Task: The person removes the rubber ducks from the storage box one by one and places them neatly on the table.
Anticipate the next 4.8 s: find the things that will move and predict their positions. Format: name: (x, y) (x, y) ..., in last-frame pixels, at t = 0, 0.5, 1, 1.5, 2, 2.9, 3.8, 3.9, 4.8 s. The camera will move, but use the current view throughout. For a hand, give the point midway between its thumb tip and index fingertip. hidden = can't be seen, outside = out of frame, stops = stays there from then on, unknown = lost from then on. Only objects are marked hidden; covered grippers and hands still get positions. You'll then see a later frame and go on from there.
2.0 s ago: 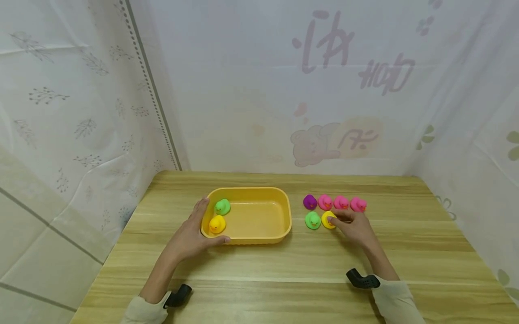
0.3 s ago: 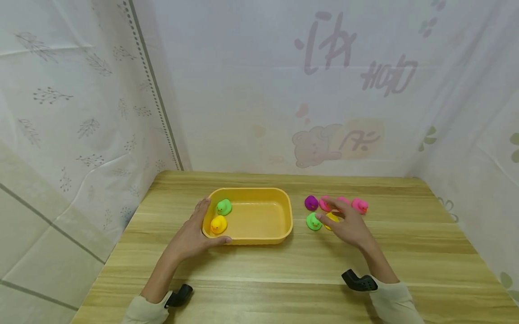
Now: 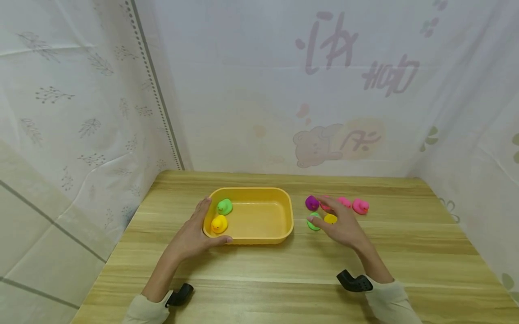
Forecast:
right hand: (305, 209) (287, 209) (265, 209) (247, 211) (232, 213) (216, 219) (209, 224) (210, 224) (216, 222)

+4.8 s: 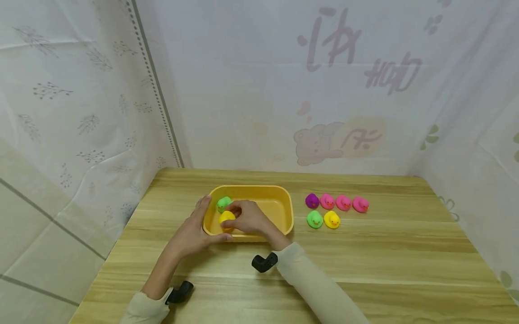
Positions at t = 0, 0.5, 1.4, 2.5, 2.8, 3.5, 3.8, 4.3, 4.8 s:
yellow rubber duck: (227, 220) (235, 215) (250, 214) (285, 208) (295, 206) (316, 203) (324, 204) (335, 207) (345, 210)
right hand: (216, 220) (224, 215) (241, 213) (278, 206) (287, 205) (309, 201) (318, 201) (329, 204) (341, 206)

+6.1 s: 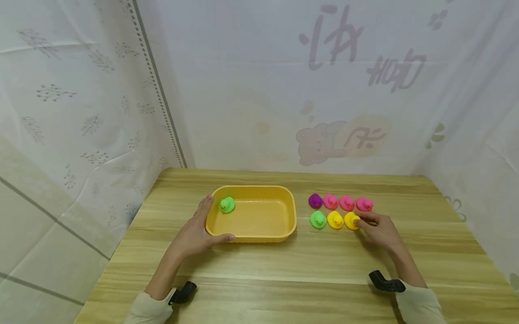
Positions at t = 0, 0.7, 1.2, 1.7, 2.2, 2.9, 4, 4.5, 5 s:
right hand: (349, 217) (345, 206) (330, 203) (314, 198) (292, 198) (266, 197) (233, 201) (223, 203) (220, 204)

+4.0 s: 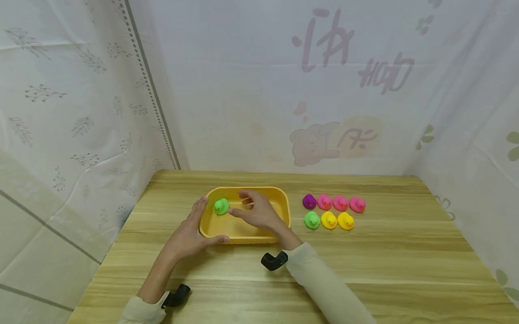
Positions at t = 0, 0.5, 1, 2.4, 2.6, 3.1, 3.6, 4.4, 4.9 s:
green rubber duck: (221, 206) (221, 206) (222, 206) (221, 210) (222, 209) (228, 209) (233, 212) (251, 209) (264, 203)
right hand: (227, 203) (218, 204) (214, 206) (213, 211) (213, 210) (217, 210) (223, 211) (243, 207) (257, 202)

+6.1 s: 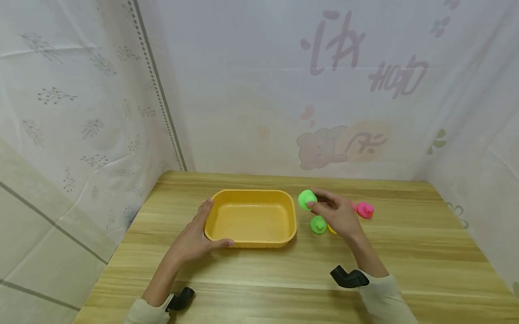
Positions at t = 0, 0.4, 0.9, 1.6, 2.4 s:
green rubber duck: (307, 200) (322, 200) (340, 202) (361, 209) (371, 223)
right hand: (302, 198) (319, 199) (337, 200) (358, 206) (369, 219)

